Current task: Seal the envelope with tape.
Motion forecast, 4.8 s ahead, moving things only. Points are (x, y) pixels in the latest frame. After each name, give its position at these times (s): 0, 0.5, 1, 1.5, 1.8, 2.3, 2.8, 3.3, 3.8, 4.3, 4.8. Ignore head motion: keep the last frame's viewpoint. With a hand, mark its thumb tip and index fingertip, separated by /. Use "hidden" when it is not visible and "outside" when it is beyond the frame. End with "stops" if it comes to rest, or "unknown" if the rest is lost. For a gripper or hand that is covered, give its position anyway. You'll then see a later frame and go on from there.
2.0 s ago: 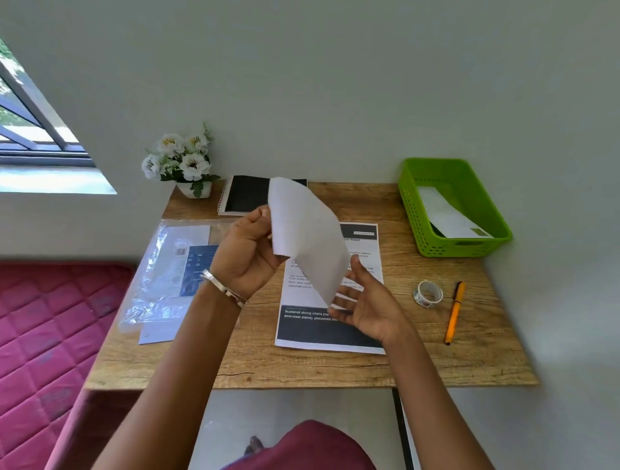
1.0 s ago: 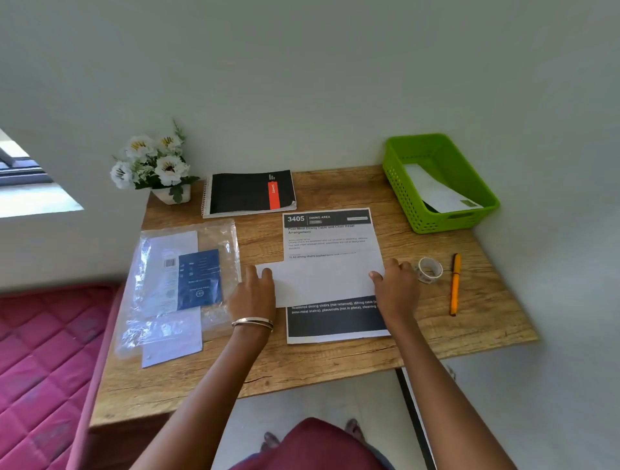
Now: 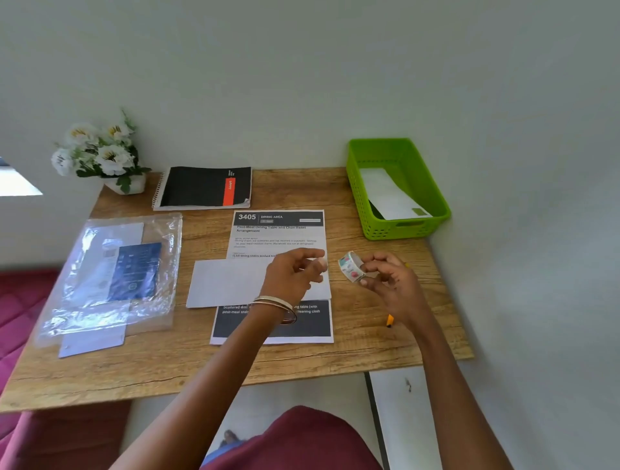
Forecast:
roll of patterned tape: (352, 266) (334, 255) (323, 248) (318, 251) (319, 254) (341, 255) (362, 269) (369, 268) stops
small piece of patterned tape: hidden hidden hidden hidden (303, 246) (287, 244) (273, 253) (295, 265) (315, 276) (317, 266) (316, 263)
left hand: (322, 261)/(323, 255) (331, 267)/(324, 241) (314, 247)/(313, 232) (306, 248)/(303, 242) (299, 242)/(300, 244) (278, 239)/(285, 244) (268, 246)/(271, 249) (283, 268)/(282, 268) (298, 284)/(298, 281) (299, 265)/(301, 258) (307, 270)/(302, 259)
right hand: (359, 283)/(357, 270) (342, 265)/(341, 258) (332, 261)/(330, 252) (325, 264)/(319, 256) (330, 264)/(325, 258) (352, 261)/(348, 257) (364, 277)/(360, 271) (309, 253)/(303, 269) (315, 270)/(316, 271) (324, 257)/(318, 259) (319, 263)/(318, 260)

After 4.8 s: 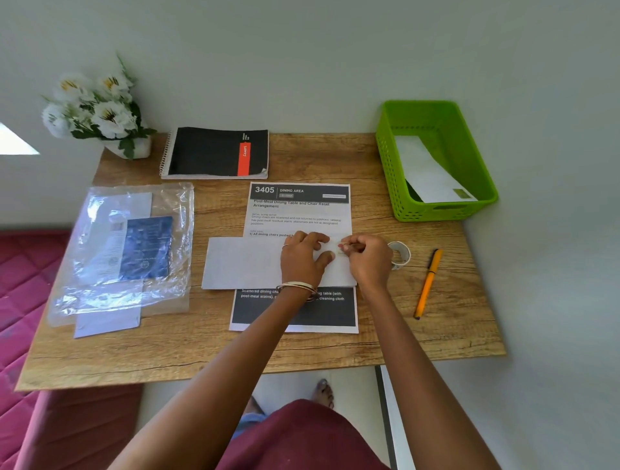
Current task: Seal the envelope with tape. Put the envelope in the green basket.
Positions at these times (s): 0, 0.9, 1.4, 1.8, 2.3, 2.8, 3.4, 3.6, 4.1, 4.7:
white envelope: (277, 263) (277, 263) (277, 263) (277, 263) (280, 263) (273, 267) (322, 213) (431, 161) (458, 181) (438, 177)
small piece of patterned tape: (342, 247) (342, 247) (341, 247) (341, 247) (340, 247) (340, 247) (419, 210) (507, 203) hidden hidden
left hand: (330, 253)/(325, 241) (324, 258)/(334, 253) (325, 258)/(336, 255) (321, 260)/(332, 253) (284, 261)/(277, 221) (259, 250)/(259, 232) (246, 174)/(225, 141) (280, 170)/(262, 139) (380, 205)/(375, 190) (360, 211)/(359, 196)
right hand: (343, 245)/(343, 242) (342, 233)/(363, 234) (336, 236)/(370, 228) (339, 246)/(368, 228) (335, 257)/(351, 232) (333, 263)/(355, 230) (406, 224)/(408, 209) (485, 207)/(496, 200) (476, 197)/(485, 193) (481, 182)/(486, 193)

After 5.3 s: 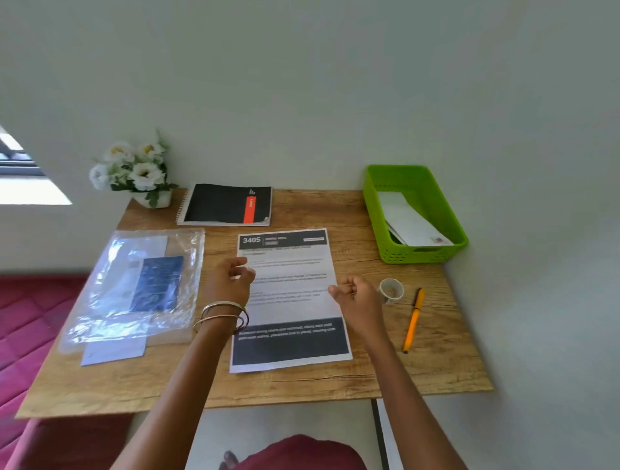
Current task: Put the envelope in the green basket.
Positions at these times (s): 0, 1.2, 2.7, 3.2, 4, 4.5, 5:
printed sheet of paper: (288, 295) (295, 288) (292, 281) (291, 288) (290, 291) (288, 287) (287, 303)
left hand: (252, 268)/(246, 258) (237, 326)/(253, 307) (253, 307)/(255, 290) (252, 308)/(250, 285) (254, 309)/(253, 275) (255, 312)/(245, 279) (222, 311)/(230, 287)
right hand: (330, 286)/(338, 285) (340, 298)/(334, 304) (313, 256)/(330, 236) (330, 270)/(316, 258) (308, 276)/(317, 250) (305, 269)/(315, 257) (324, 317)/(317, 312)

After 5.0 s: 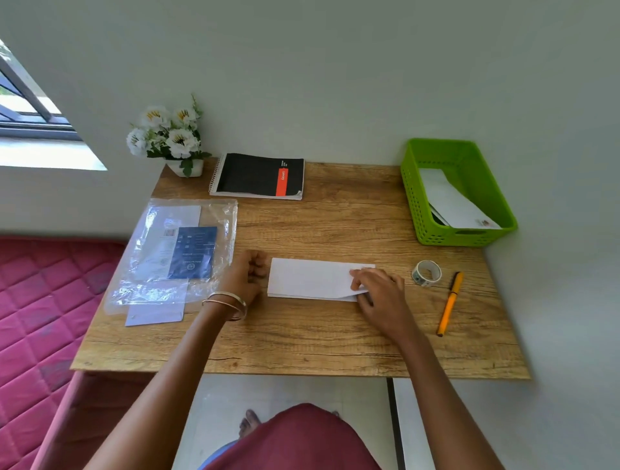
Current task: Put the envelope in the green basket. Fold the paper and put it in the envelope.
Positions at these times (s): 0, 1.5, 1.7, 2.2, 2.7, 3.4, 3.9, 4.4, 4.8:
printed sheet of paper: (322, 279) (325, 283) (318, 283) (311, 295) stops
white envelope: (163, 265) (163, 265) (163, 265) (163, 265) (163, 272) (77, 313) (105, 222) (281, 240) (335, 257)
left hand: (258, 282)/(266, 260) (298, 285)/(299, 260) (249, 271)/(257, 263) (169, 309)/(118, 323) (159, 314)/(143, 323) outside outside (193, 246)/(194, 243) (273, 263)/(246, 235)
right hand: (360, 295)/(352, 290) (358, 289)/(367, 262) (338, 275)/(342, 256) (201, 314)/(199, 281) (196, 307)/(200, 280) (196, 306)/(202, 282) (193, 303)/(199, 288) (360, 218)/(341, 217) (385, 255)/(391, 247)

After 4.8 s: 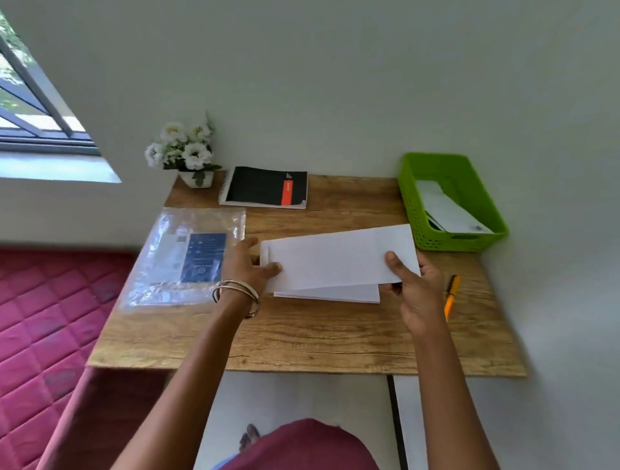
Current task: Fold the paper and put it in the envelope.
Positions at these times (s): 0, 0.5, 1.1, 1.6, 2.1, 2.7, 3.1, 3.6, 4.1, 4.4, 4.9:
white envelope: (339, 259) (327, 279) (298, 249) (282, 249) (295, 253) (298, 262) (286, 262) (287, 269) (292, 264) (295, 264) (300, 265)
left hand: (282, 263)/(256, 238) (261, 226)/(268, 226) (326, 231)/(278, 192) (320, 267)/(297, 189) (311, 284)/(311, 209) (319, 289)/(309, 226) (324, 289)/(317, 222) (325, 295)/(320, 223) (306, 297)/(299, 221) (302, 292)/(297, 218) (293, 296)/(291, 217)
right hand: (386, 254)/(391, 247) (377, 255)/(397, 236) (323, 219)/(328, 209) (352, 211)/(353, 205) (333, 235)/(332, 216) (348, 246)/(345, 220) (343, 249)/(343, 241) (335, 258)/(341, 217) (343, 256)/(351, 213) (346, 250)/(351, 216) (353, 248)/(356, 222)

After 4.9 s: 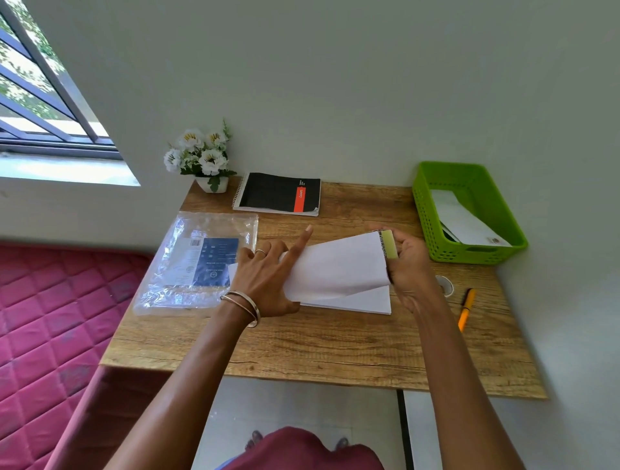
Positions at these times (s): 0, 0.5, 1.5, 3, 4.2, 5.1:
printed sheet of paper: (345, 303) (345, 303) (345, 303) (341, 290) (373, 246) (365, 251)
white envelope: (310, 272) (302, 268) (296, 266) (270, 263) (250, 273) (277, 282)
left hand: (302, 304)/(303, 225) (333, 290)/(322, 234) (324, 287)/(309, 235) (300, 279)/(282, 232) (292, 288)/(275, 237) (316, 301)/(298, 242)
right hand: (364, 257)/(368, 231) (351, 254)/(370, 226) (338, 256)/(337, 263) (364, 287)/(387, 283) (405, 238)/(406, 228) (380, 229)/(411, 223)

